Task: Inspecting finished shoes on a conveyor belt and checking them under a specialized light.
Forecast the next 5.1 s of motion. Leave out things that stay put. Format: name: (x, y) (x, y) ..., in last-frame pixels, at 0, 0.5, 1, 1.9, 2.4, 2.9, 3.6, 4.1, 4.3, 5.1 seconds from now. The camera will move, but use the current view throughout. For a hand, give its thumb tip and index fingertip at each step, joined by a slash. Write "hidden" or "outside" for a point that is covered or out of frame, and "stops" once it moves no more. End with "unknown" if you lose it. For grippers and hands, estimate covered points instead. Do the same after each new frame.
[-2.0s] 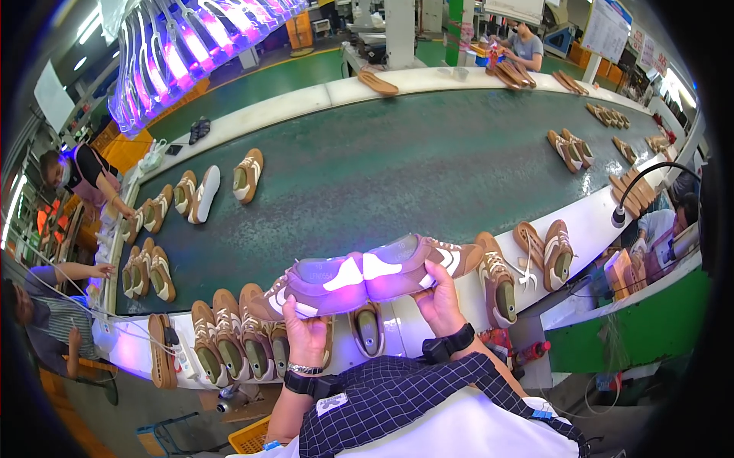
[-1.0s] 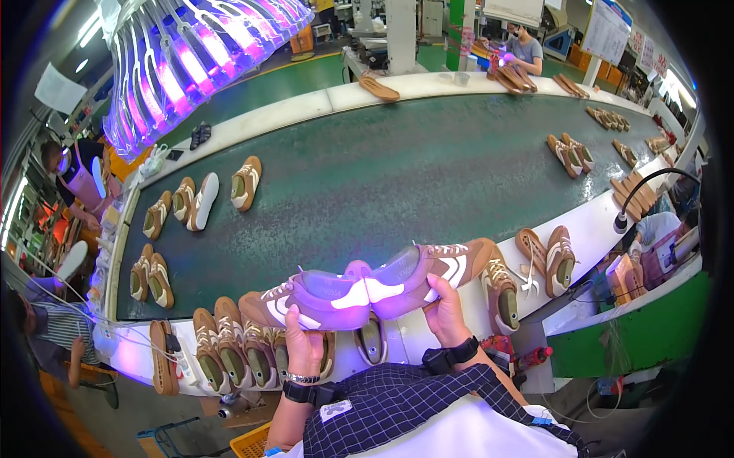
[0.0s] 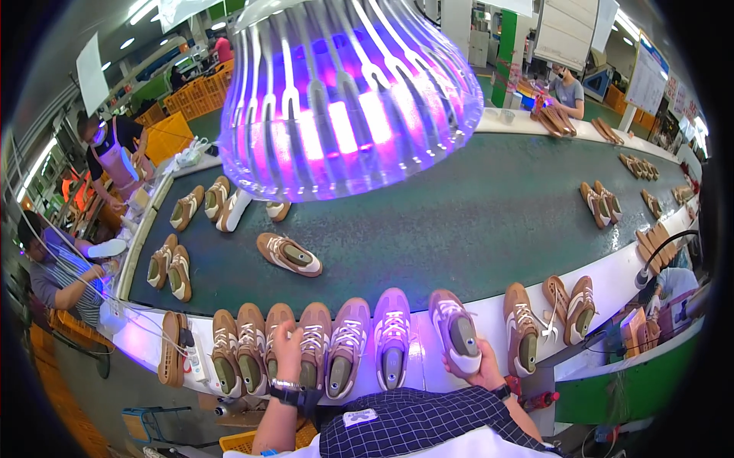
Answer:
brown sneaker with white stripes: (455, 332) (362, 203) stops
brown sneaker with white stripes: (520, 329) (520, 329) (520, 329) (500, 325) (450, 322) (444, 328) (443, 332) (438, 333) stops
left hand: (299, 330)/(293, 322) (316, 347)/(314, 337) (368, 363)/(366, 348) (336, 369)/(320, 351) (348, 383)/(331, 357) (292, 365)/(321, 359) (325, 373)/(324, 360) (334, 377)/(326, 360) (340, 378)/(324, 359) (364, 374)/(331, 351)
right hand: (475, 335)/(452, 336) (390, 219)/(383, 225) (497, 323)/(504, 315) (509, 345)/(507, 321) (469, 342)/(460, 315) (462, 342)/(451, 319) (438, 340)/(440, 322) (441, 342)/(442, 325) (442, 344)/(443, 328) (441, 352)/(435, 332)

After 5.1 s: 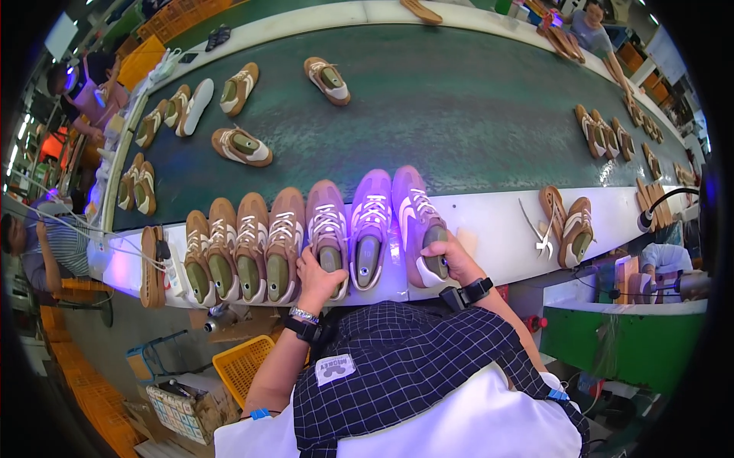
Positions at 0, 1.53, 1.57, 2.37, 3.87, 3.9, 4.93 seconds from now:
brown sneaker with white stripes: (420, 226) (418, 203) (421, 199) (449, 199) (450, 199) (450, 199) (425, 170)
brown sneaker with white stripes: (328, 237) (350, 211) (347, 208) (332, 197) (317, 199) (317, 199) (254, 149)
left hand: (342, 272)/(307, 246) (324, 213)/(351, 200) (321, 210)/(347, 195) (316, 200)/(323, 189) (316, 205)/(315, 189) (316, 205)/(315, 189) (281, 216)/(284, 210)
right hand: (426, 249)/(420, 226) (445, 213)/(418, 197) (447, 210)/(424, 191) (451, 201)/(444, 191) (443, 208)/(442, 190) (442, 208)/(441, 191) (448, 165)/(421, 161)

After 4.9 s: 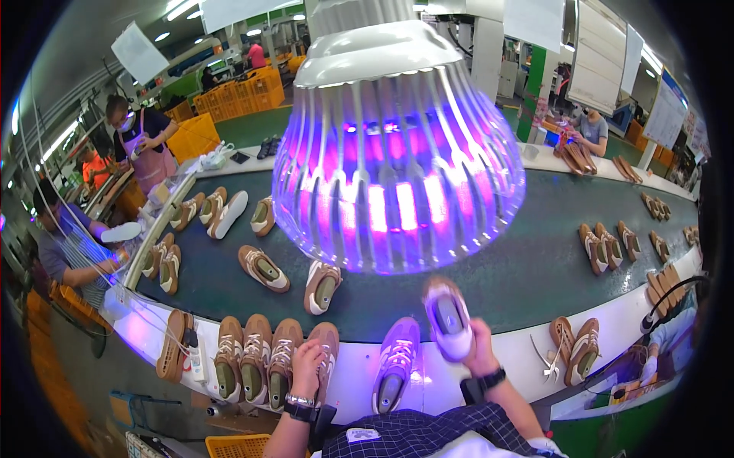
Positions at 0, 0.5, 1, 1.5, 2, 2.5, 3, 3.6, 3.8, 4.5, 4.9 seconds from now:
brown sneaker with white stripes: (447, 319) (375, 225) stops
left hand: (315, 344)/(318, 339) (175, 363)/(194, 333) unknown
right hand: (467, 315)/(445, 311) (401, 282)/(401, 283) (435, 341)/(438, 334) (414, 340)/(421, 335) (411, 353)/(419, 336) (412, 353)/(417, 336) (415, 354)/(422, 340) (417, 356)/(423, 342) (411, 354)/(419, 341) (412, 356)/(419, 342) (407, 351)/(414, 341)

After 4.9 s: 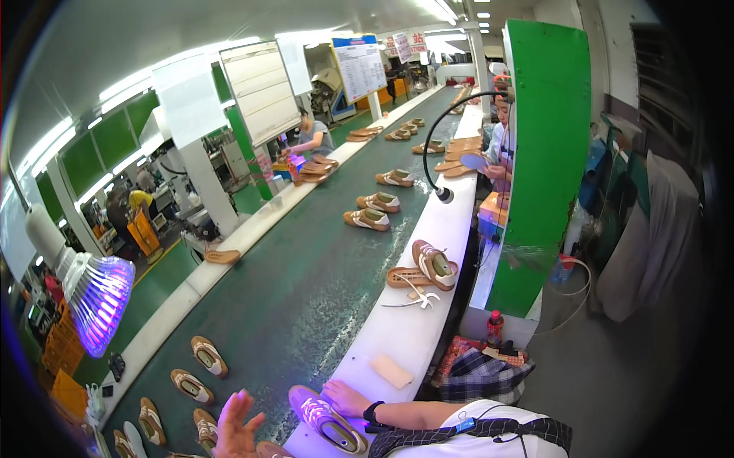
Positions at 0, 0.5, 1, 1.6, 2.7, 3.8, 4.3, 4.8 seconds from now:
brown sneaker with white stripes: (327, 419) (325, 419) (307, 444) (304, 450) stops
left hand: outside/(238, 406) outside outside outside outside outside outside outside/(284, 457)
right hand: (330, 403)/(325, 393) (320, 416)/(317, 398) (309, 441)/(302, 420) (314, 434)/(305, 421) (319, 423)/(313, 415) stops

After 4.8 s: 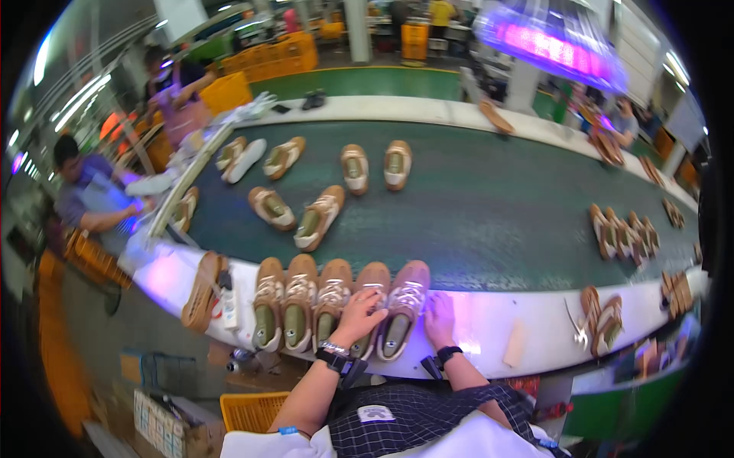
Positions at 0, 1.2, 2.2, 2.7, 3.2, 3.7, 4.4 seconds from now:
left hand: (386, 312)/(382, 295) (384, 307)/(382, 294) (369, 311)/(372, 300) (361, 310)/(366, 298) (357, 307)/(362, 297) stops
right hand: (428, 309)/(432, 298) (437, 306)/(440, 292) (425, 311)/(430, 297) (455, 302)/(464, 287) (458, 301)/(470, 289) stops

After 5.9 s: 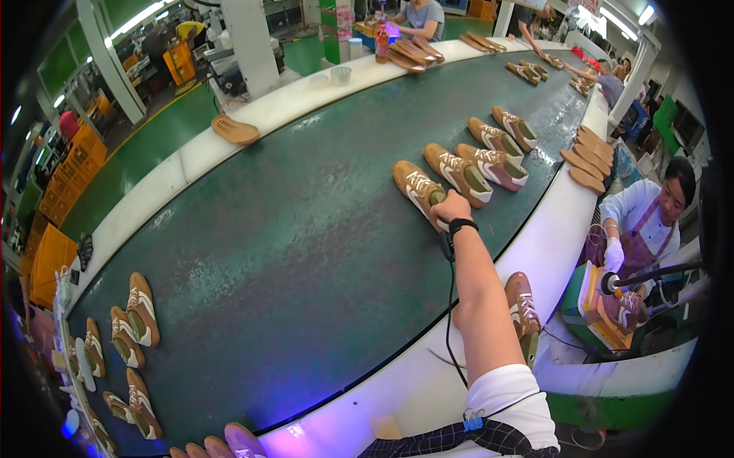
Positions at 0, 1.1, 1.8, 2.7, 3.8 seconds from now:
brown sneaker with white stripes: (244, 442) (279, 445) (258, 439) (257, 445) (264, 450)
brown sneaker with white stripes: (422, 195) (324, 340) (279, 454) outside outside
left hand: outside outside outside outside/(246, 450) outside
right hand: (434, 213)/(448, 200) (350, 351)/(353, 319) (334, 454)/(302, 414) outside/(280, 447) outside/(285, 451)

